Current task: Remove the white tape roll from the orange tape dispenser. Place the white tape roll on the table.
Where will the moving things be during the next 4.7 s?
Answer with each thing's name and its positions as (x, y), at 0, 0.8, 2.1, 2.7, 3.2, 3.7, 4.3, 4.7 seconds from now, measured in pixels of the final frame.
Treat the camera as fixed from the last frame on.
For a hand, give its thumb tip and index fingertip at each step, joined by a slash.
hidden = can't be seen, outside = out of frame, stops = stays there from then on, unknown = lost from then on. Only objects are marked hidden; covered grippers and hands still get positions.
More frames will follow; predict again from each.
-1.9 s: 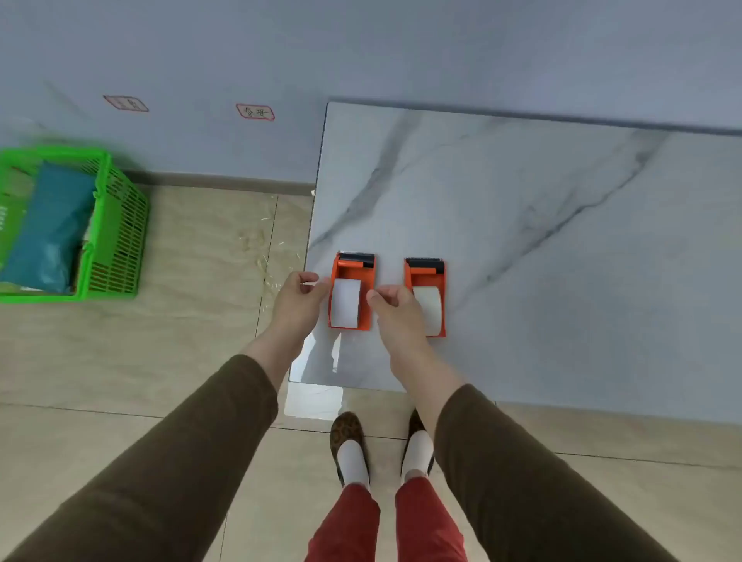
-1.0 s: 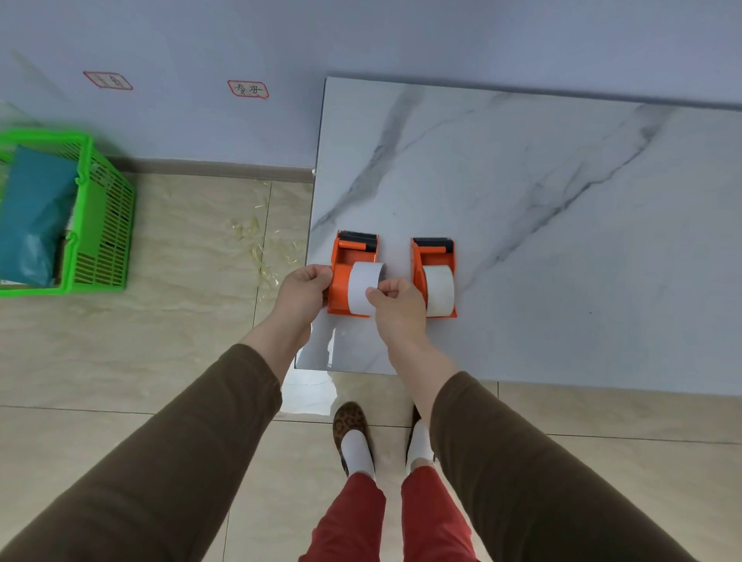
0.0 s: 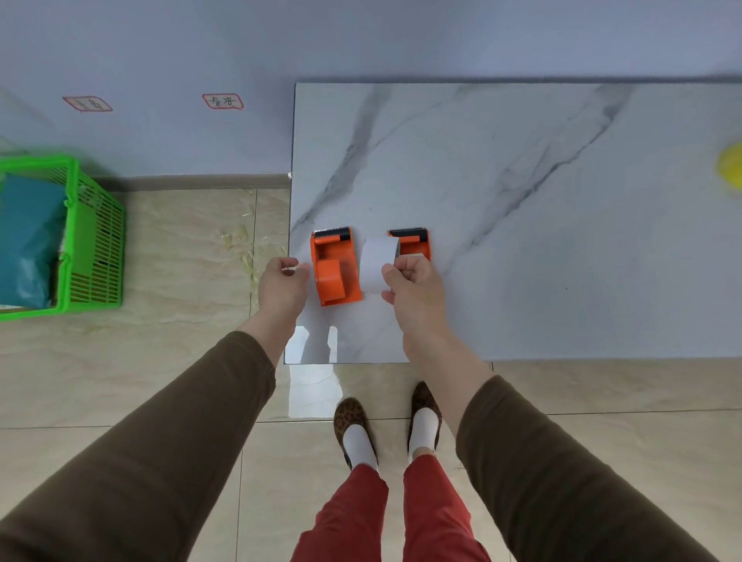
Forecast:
white tape roll: (378, 264) (583, 291) outside outside outside outside outside outside
yellow tape roll: (730, 166) (730, 166) (730, 166) (730, 166) (730, 166) (730, 166) (736, 168) (721, 196)
left hand: (302, 263)/(298, 262) (573, 280)/(582, 277) outside outside outside outside outside/(737, 169) (734, 199)/(725, 180)
right hand: (389, 267)/(391, 266) (604, 302)/(605, 299) outside outside outside outside outside outside

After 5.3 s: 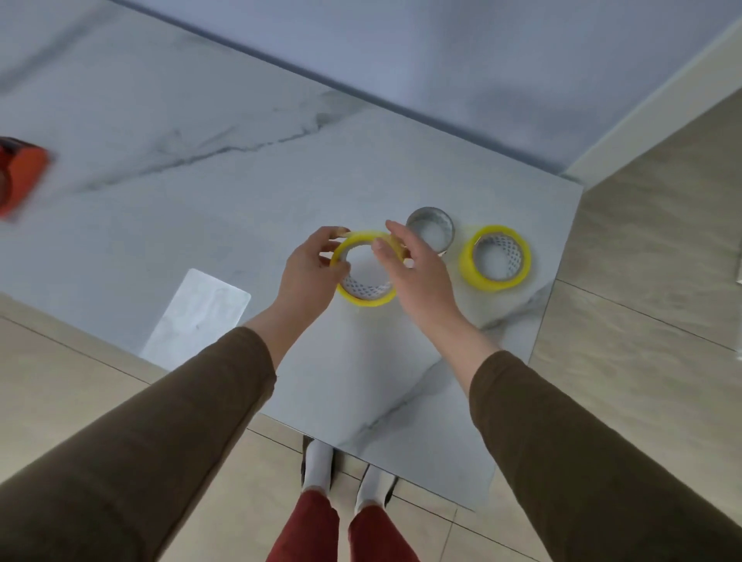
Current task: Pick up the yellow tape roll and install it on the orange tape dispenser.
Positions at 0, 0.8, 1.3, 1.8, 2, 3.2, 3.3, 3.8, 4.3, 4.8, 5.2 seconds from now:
yellow tape roll: (369, 269) (173, 338) outside outside outside outside outside outside outside outside outside
left hand: (342, 266)/(348, 236) (126, 336)/(159, 321) outside/(5, 329) outside outside outside outside outside outside outside outside
right hand: (379, 240)/(384, 226) (200, 315)/(182, 300) outside/(9, 340) outside outside outside outside outside outside outside outside

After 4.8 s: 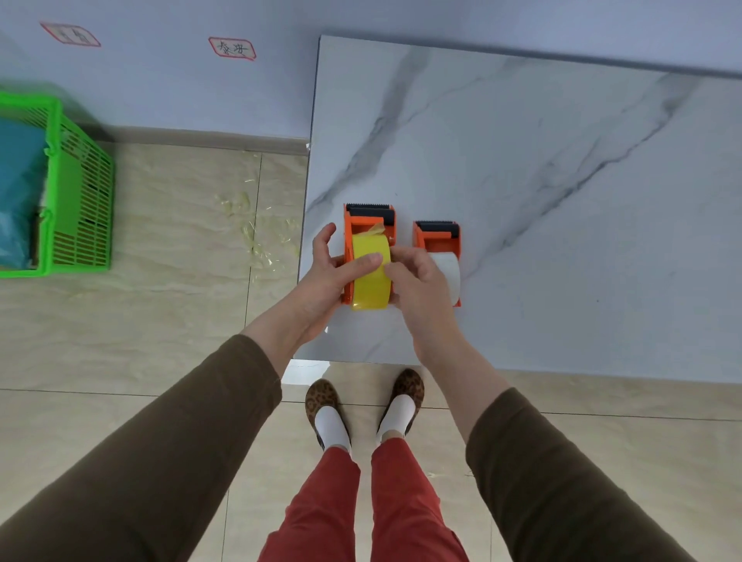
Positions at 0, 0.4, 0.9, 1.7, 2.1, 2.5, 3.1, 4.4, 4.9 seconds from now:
yellow tape roll: (371, 270) (384, 281) (390, 295) (403, 306) (387, 276) (348, 281) (346, 257) (353, 276) (355, 276)
orange tape dispenser: (369, 251) (385, 250) (395, 259) (414, 274) (401, 240) (366, 256) (352, 254) stops
left hand: (382, 261)/(337, 224) (396, 277)/(360, 262) (405, 300)/(378, 287) (417, 323)/(417, 294) (407, 291)/(394, 247) (366, 273)/(371, 263) (363, 232)/(363, 239) (365, 254)/(324, 246) (422, 259)/(414, 244)
right hand: (386, 264)/(386, 251) (401, 235)/(401, 244) (423, 216)/(426, 225) (442, 189)/(443, 201) (394, 204)/(390, 206) (354, 228)/(338, 239) (375, 231)/(338, 240) (380, 262)/(372, 248) (472, 265)/(473, 251)

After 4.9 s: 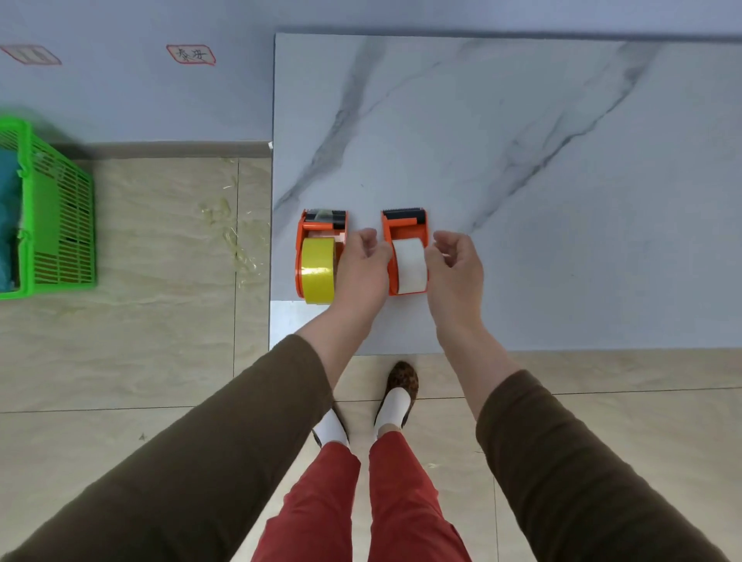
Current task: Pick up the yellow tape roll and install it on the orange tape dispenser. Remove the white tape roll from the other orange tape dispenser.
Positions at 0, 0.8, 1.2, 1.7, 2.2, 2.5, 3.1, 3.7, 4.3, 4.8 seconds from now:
white tape roll: (409, 265) (437, 264) (455, 267) (470, 270) (471, 277) (454, 274) (449, 270) (474, 278) (706, 411) outside
left hand: (384, 245)/(376, 232) (399, 255)/(408, 266) (399, 255)/(411, 265) (398, 260)/(382, 253) (414, 264)/(394, 240) (402, 262)/(397, 236) (403, 260)/(400, 240) (426, 250)/(423, 234) (675, 388)/(693, 390) outside
right hand: (433, 248)/(434, 233) (437, 270)/(441, 265) (456, 271)/(458, 266) (473, 277)/(473, 270) (476, 279)/(476, 273) (461, 277)/(461, 271) (458, 274)/(457, 266) (480, 282)/(480, 274) (681, 406)/(677, 391) outside

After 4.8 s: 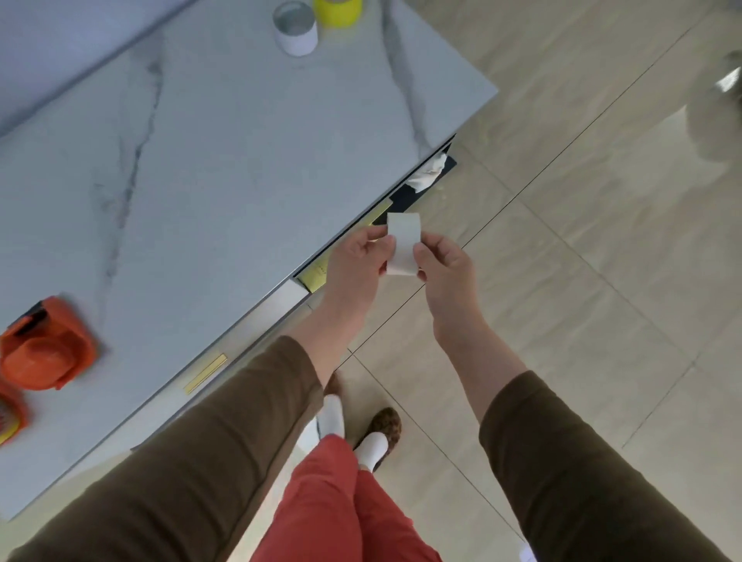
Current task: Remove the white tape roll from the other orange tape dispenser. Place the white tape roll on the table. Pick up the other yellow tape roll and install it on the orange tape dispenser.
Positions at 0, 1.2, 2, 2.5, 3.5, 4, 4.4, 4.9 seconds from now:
white tape roll: (403, 243) (477, 66) outside outside (335, 4) stops
yellow tape roll: (339, 10) (339, 10) (339, 10) (334, 1) outside (297, 4) (281, 86) (265, 244)
left hand: (389, 242)/(396, 232) (486, 35)/(487, 34) outside outside outside outside (262, 52)/(276, 88) (254, 238)/(256, 239)
right hand: (419, 251)/(409, 240) (512, 38)/(502, 35) outside outside outside/(341, 2) outside (295, 56)/(277, 62) (260, 203)/(246, 204)

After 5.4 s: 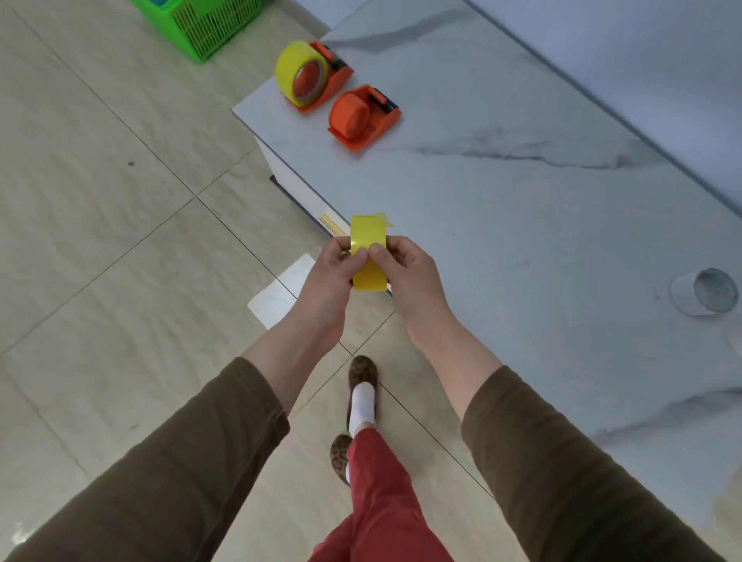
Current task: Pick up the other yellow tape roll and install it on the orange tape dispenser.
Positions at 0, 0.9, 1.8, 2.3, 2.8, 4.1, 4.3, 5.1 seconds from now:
yellow tape roll: (369, 251) (270, 96) (380, 57) (372, 91) (361, 90) (363, 103) (361, 106) (352, 90)
orange tape dispenser: (363, 117) (363, 117) (363, 117) (365, 119) (371, 112) (382, 120) stops
left hand: (368, 251)/(373, 247) (267, 89)/(275, 96) (352, 43)/(359, 45) (350, 91)/(351, 98) (353, 83)/(360, 99) (371, 100)/(387, 84) (368, 104)/(390, 90) (362, 112)/(390, 88)
right hand: (370, 246)/(367, 252) (273, 91)/(277, 105) (384, 53)/(383, 63) (379, 98)/(377, 96) (368, 94)/(373, 95) (417, 102)/(408, 100) (418, 88)/(413, 92) (446, 95)/(438, 100)

